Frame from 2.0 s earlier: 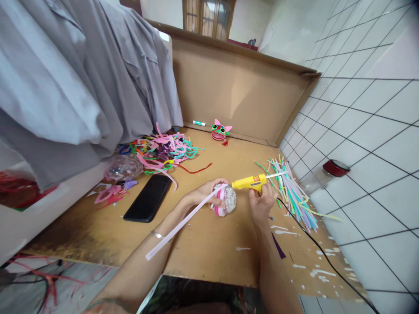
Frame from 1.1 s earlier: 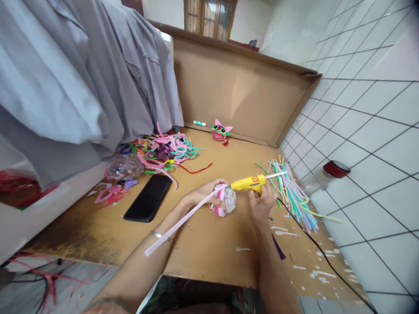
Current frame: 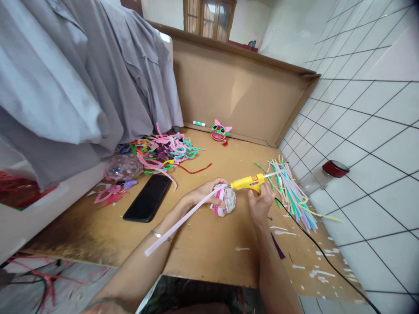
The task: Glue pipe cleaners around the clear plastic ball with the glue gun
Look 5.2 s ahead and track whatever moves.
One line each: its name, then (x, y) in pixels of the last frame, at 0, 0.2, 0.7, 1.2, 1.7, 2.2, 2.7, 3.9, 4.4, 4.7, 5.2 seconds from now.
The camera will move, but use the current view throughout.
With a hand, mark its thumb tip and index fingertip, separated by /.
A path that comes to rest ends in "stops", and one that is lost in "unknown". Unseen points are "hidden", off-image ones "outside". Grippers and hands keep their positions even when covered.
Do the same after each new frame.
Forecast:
yellow hot glue gun: (249, 182) (249, 182) (253, 179) (272, 192) (275, 197) stops
right hand: (183, 190)/(183, 192) (183, 190)/(184, 192) (180, 186)/(184, 186) (191, 190)/(199, 189) (170, 191)/(177, 177) (166, 198)/(161, 192) (160, 199)/(156, 194) stops

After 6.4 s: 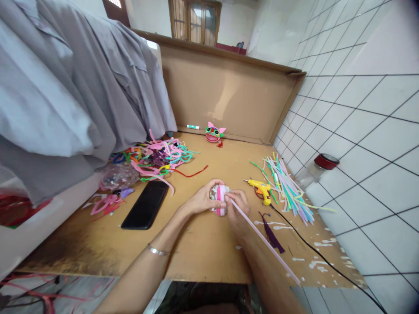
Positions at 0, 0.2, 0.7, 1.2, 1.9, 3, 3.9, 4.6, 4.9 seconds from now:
clear plastic ball wrapped with pink pipe cleaners: (219, 199) (219, 197) (219, 197) (219, 197) (220, 197) (222, 197) (216, 187) stops
left hand: (155, 206)/(153, 186) (156, 206)/(153, 186) (157, 205)/(154, 187) (156, 205)/(155, 187) (156, 214)/(155, 186) (154, 208)/(154, 188) (142, 183)/(146, 178) (138, 175)/(147, 178) (140, 178)/(148, 179)
right hand: (158, 199)/(154, 196) (159, 198)/(155, 196) (159, 198)/(154, 195) (158, 198)/(153, 195) (158, 198)/(154, 195) (157, 199)/(156, 189) (152, 201)/(159, 184) (154, 202)/(156, 186) (154, 202)/(156, 187)

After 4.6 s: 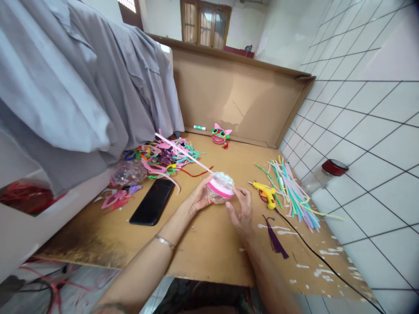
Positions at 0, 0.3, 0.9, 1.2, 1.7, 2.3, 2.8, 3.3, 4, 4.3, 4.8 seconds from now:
clear plastic ball wrapped with pink pipe cleaners: (221, 188) (223, 190) (226, 196) (229, 195) (227, 192) (223, 193) (226, 199) stops
yellow hot glue gun: (266, 191) (266, 191) (266, 191) (273, 191) (269, 182) (251, 181) (254, 186) (249, 185) stops
left hand: (143, 176)/(152, 179) (146, 179)/(153, 180) (148, 182)/(153, 180) (156, 189)/(152, 181) (158, 198)/(155, 185) (159, 201)/(156, 188) (160, 205)/(157, 190) stops
right hand: (158, 203)/(161, 188) (159, 203)/(161, 188) (178, 193)/(180, 185) (192, 192)/(204, 195) (195, 190)/(206, 190) (187, 192)/(191, 193) (186, 193)/(189, 196) stops

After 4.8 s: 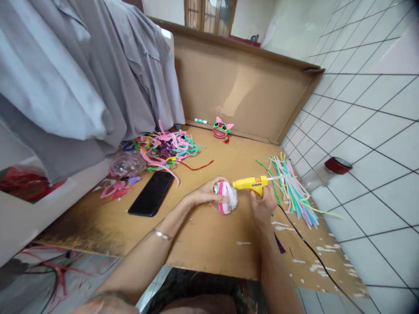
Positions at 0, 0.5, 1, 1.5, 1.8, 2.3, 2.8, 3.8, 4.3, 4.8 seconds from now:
clear plastic ball wrapped with pink pipe cleaners: (225, 197) (225, 197) (225, 198) (225, 198) (226, 198) (228, 200) (229, 201) (232, 203) stops
yellow hot glue gun: (252, 183) (253, 183) (252, 183) (253, 182) (262, 180) (268, 181) (272, 183) (279, 185) (291, 193) (281, 192)
right hand: (184, 189)/(186, 191) (184, 189)/(186, 190) (185, 189)/(186, 191) (182, 188)/(186, 191) (184, 184)/(190, 189) (192, 188)/(195, 186) unknown

